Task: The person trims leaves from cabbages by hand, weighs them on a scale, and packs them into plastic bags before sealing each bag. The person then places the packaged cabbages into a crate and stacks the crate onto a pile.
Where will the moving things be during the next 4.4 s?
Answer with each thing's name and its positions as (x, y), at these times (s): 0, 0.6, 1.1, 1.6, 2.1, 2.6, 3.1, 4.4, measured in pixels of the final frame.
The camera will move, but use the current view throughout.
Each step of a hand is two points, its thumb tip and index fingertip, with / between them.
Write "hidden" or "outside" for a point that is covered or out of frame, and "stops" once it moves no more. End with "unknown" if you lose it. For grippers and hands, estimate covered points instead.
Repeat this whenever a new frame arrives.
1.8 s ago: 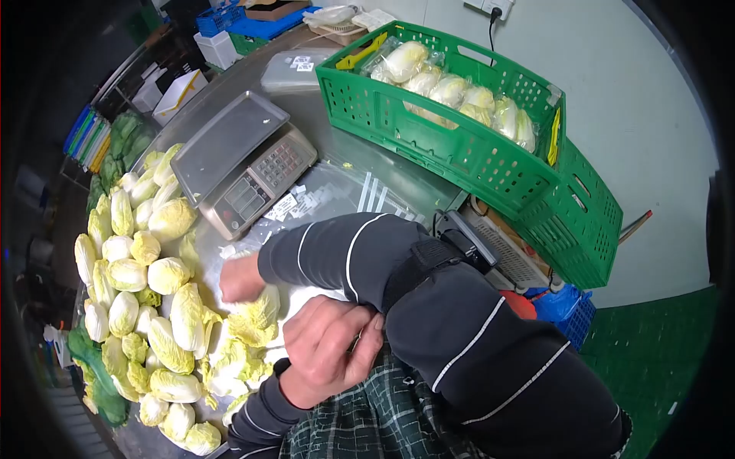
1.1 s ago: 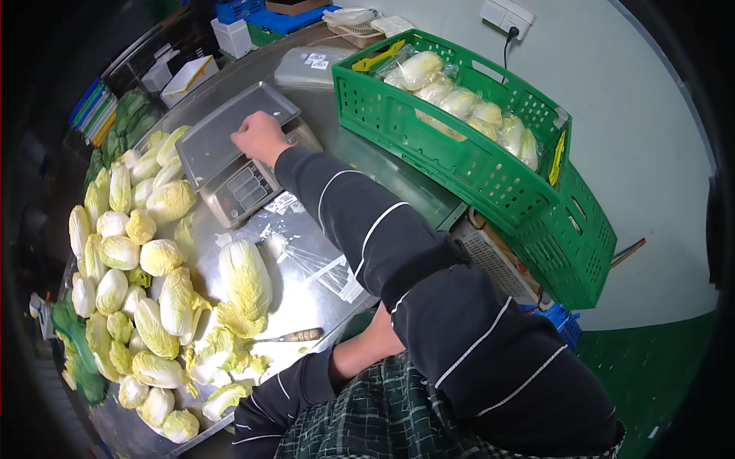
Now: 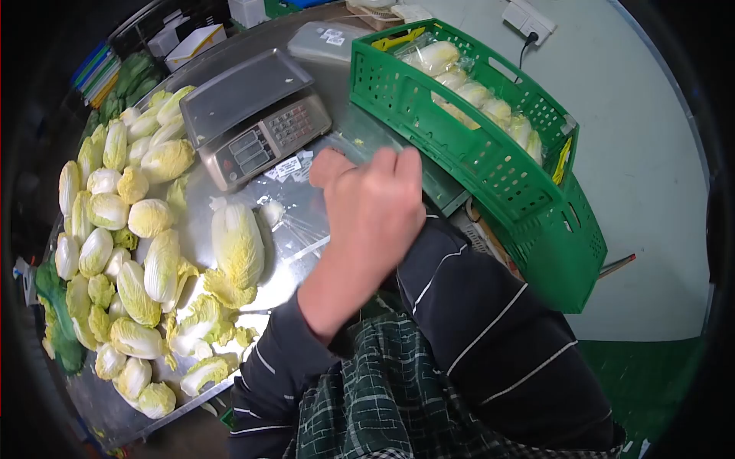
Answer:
left hand: (396, 188)/(395, 183) (294, 172)/(292, 177) (331, 173)/(334, 182) (342, 207)/(348, 204) (361, 206)/(372, 219) (329, 199)/(303, 206) (336, 235)/(324, 224) (335, 186)/(342, 166)
right hand: (326, 166)/(331, 162) (302, 222)/(289, 195) (342, 146)/(349, 151) (322, 156)/(318, 169) (344, 188)/(345, 181) (344, 214)/(345, 212) (329, 233)/(319, 218) (253, 87)/(266, 77)

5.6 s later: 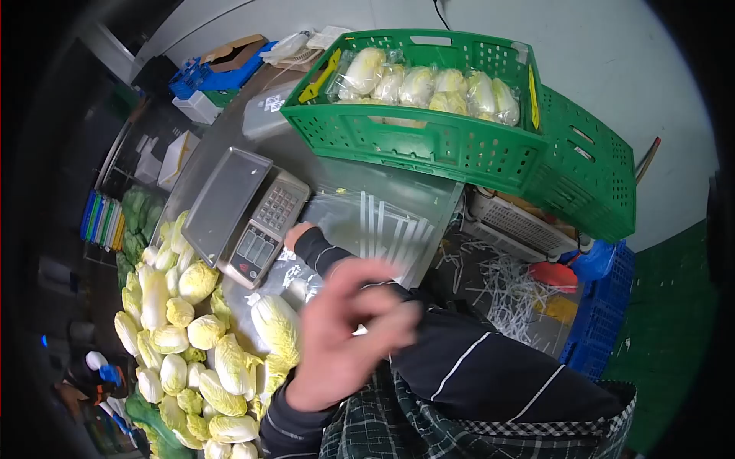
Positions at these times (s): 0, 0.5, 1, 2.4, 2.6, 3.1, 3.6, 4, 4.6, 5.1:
left hand: (409, 316)/(390, 269) (398, 273)/(425, 258) (427, 267)/(445, 252) (320, 261)/(320, 261) (329, 272)/(329, 271) (330, 275)/(328, 271) (410, 294)/(395, 272) (350, 301)/(298, 212) (324, 350)/(309, 329) (275, 327)/(263, 334)
right hand: (291, 235)/(295, 236) (191, 324)/(194, 319) (252, 221)/(255, 220) outside/(258, 456) outside outside (113, 259)/(102, 280) (90, 60)/(99, 61) (277, 286)/(267, 273) (275, 322)/(279, 313)

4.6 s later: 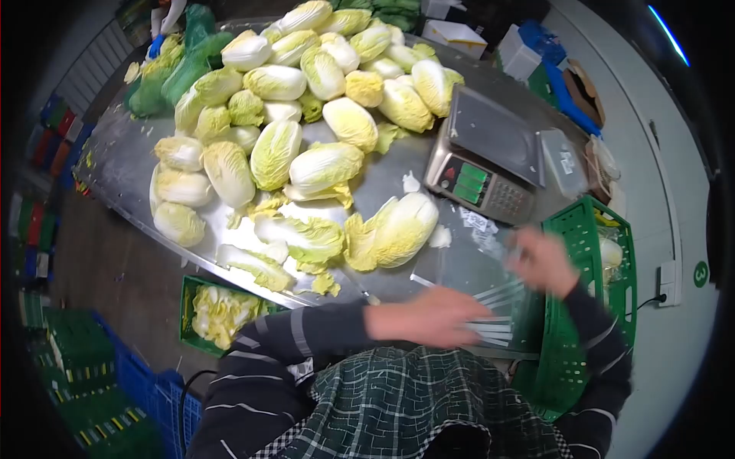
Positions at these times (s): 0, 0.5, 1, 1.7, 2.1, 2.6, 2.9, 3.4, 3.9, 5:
pale yellow napa cabbage: (404, 228) (406, 221) (488, 202) (522, 151) (522, 151) (522, 151) (521, 150) (458, 196) (421, 259) (360, 292)
large napa cabbage: (432, 86) (432, 86) (432, 86) (431, 90) (413, 86) (390, 184) (376, 182) stops
white cabbage leaf piece: hidden hidden hidden hidden hidden hidden hidden hidden (366, 272) (399, 227)
left hand: (476, 333)/(491, 312) (411, 227)/(388, 207) (413, 309)/(416, 292) (447, 73)/(428, 70) (426, 62)/(410, 56) (414, 177)/(411, 144) (459, 176)/(448, 168) (472, 199)/(460, 170) (421, 287)/(407, 224) (364, 318)/(361, 255)
right hand: (509, 261)/(514, 244) (421, 229)/(420, 225) (507, 206)/(500, 195) (532, 233)/(541, 216) (514, 276)/(517, 266) (539, 202)/(552, 193) (533, 135)/(553, 149) (479, 214)/(491, 176) (429, 300)/(441, 220) (389, 312)/(390, 244)

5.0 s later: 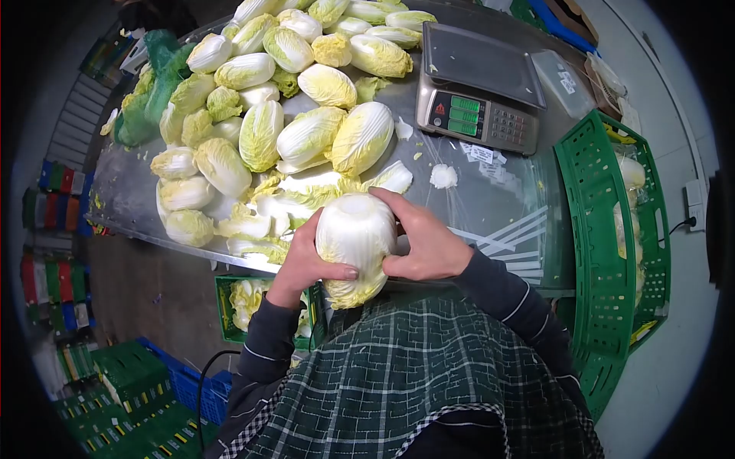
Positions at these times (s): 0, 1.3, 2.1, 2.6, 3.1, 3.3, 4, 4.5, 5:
pale yellow napa cabbage: (355, 247) (299, 245) (270, 250) (394, 141) (504, 66) (513, 67) (505, 60) (521, 246) (525, 240)
clear plastic bag with label: hidden hidden hidden hidden (449, 205) (449, 205) (460, 208) (473, 210) (491, 211)
broad yellow cabbage leaf: hidden hidden (368, 255) (360, 216) stops
left hand: (358, 273)/(349, 209) (275, 243)/(292, 203) (217, 241)/(286, 208) (350, 162)/(353, 144) (485, 250)/(490, 222) (480, 239)/(485, 211) (463, 235)/(471, 225) (488, 207)/(494, 197) (505, 233)/(540, 215)
right hand: (384, 262)/(372, 191) (293, 184)/(292, 170) (336, 199)/(321, 187) (440, 163)/(416, 151) (502, 96)/(523, 73) (523, 224)/(528, 204) (494, 82)/(524, 57) (523, 275)/(531, 247) (522, 260)/(528, 242)

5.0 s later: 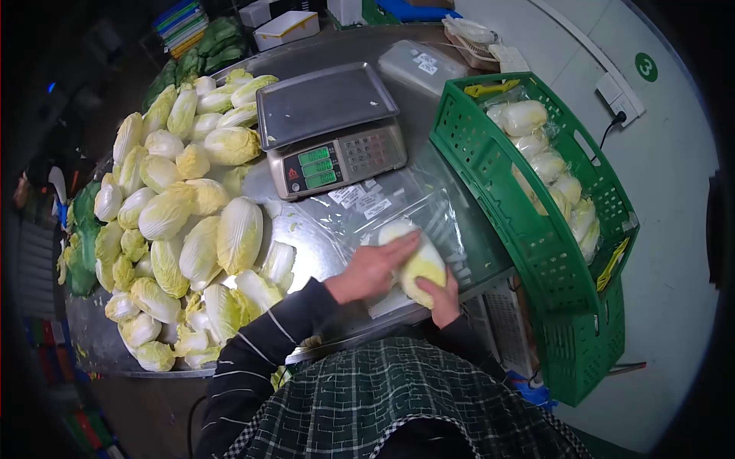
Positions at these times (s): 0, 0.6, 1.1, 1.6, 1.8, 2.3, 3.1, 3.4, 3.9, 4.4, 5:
pale yellow napa cabbage: (415, 262) (383, 236) (344, 251) (359, 259) (359, 283) (361, 301) (361, 301) (361, 301) (361, 301) (361, 301) (355, 303)
clear plastic bag with label: (385, 241) (375, 238) (353, 246) (368, 262) (370, 281) (378, 311) (380, 312) (375, 307) (375, 309) (372, 302) (357, 291)
left hand: (385, 269)/(412, 235) (380, 309)/(372, 310) (407, 314)/(411, 291) (350, 351)/(351, 337) (354, 382)/(359, 360) (359, 401)/(365, 390) (365, 400)/(366, 396) (348, 396)/(349, 395) (358, 397)/(354, 397) (355, 385)/(359, 371) (310, 331)/(329, 345)
right hand: (418, 283)/(424, 259) (396, 254)/(393, 244) (351, 293)/(355, 265) (356, 291)/(380, 255) (370, 326)/(386, 285) (386, 397)/(383, 390) (389, 403)/(392, 395) (416, 406)/(419, 400) (376, 411)/(379, 403) (439, 339)/(424, 324) (399, 289)/(400, 289)

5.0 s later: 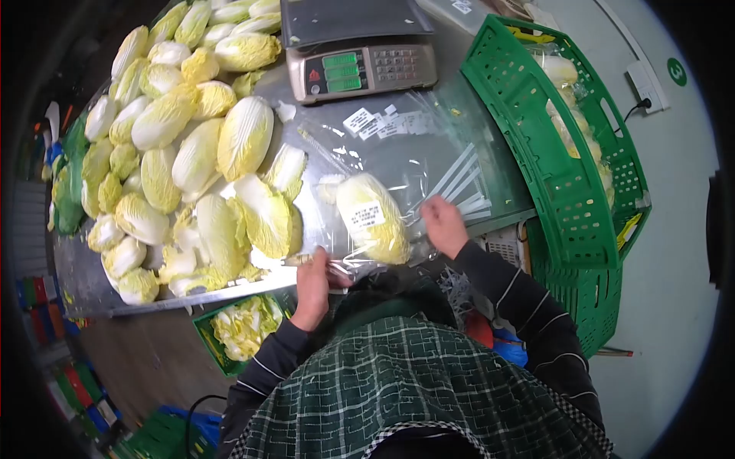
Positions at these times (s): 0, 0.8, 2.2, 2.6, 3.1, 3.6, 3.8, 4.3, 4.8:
pale yellow napa cabbage: (372, 218) (575, 91) hidden hidden hidden hidden hidden hidden hidden
large napa cabbage: (245, 138) (245, 138) (255, 124) (242, 126) outside outside outside outside (320, 2)
yellow crinkled napa cabbage: (163, 118) (163, 118) (163, 118) (163, 118) (163, 118) (161, 118) (161, 125) (246, 38) (379, 14)
clear plastic bag with label: (367, 212) (576, 90) hidden hidden hidden hidden hidden hidden hidden
long pale cabbage leaf: hidden hidden (268, 95) (257, 78) (236, 149) (260, 133) stops
left hand: (318, 248)/(337, 266) (512, 114)/(515, 123) (264, 122)/(234, 130) (237, 128)/(238, 124) outside (195, 123)/(193, 86) (176, 123)/(174, 89) (255, 34)/(233, 4) (344, 10)/outside
right hand: (423, 207)/(423, 208) (594, 93)/(574, 83) (386, 167)/(385, 151) (273, 109)/(276, 104) (265, 172)/(274, 148) (347, 205)/(344, 194) (306, 199)/(304, 185) (345, 57)/(317, 76) outside

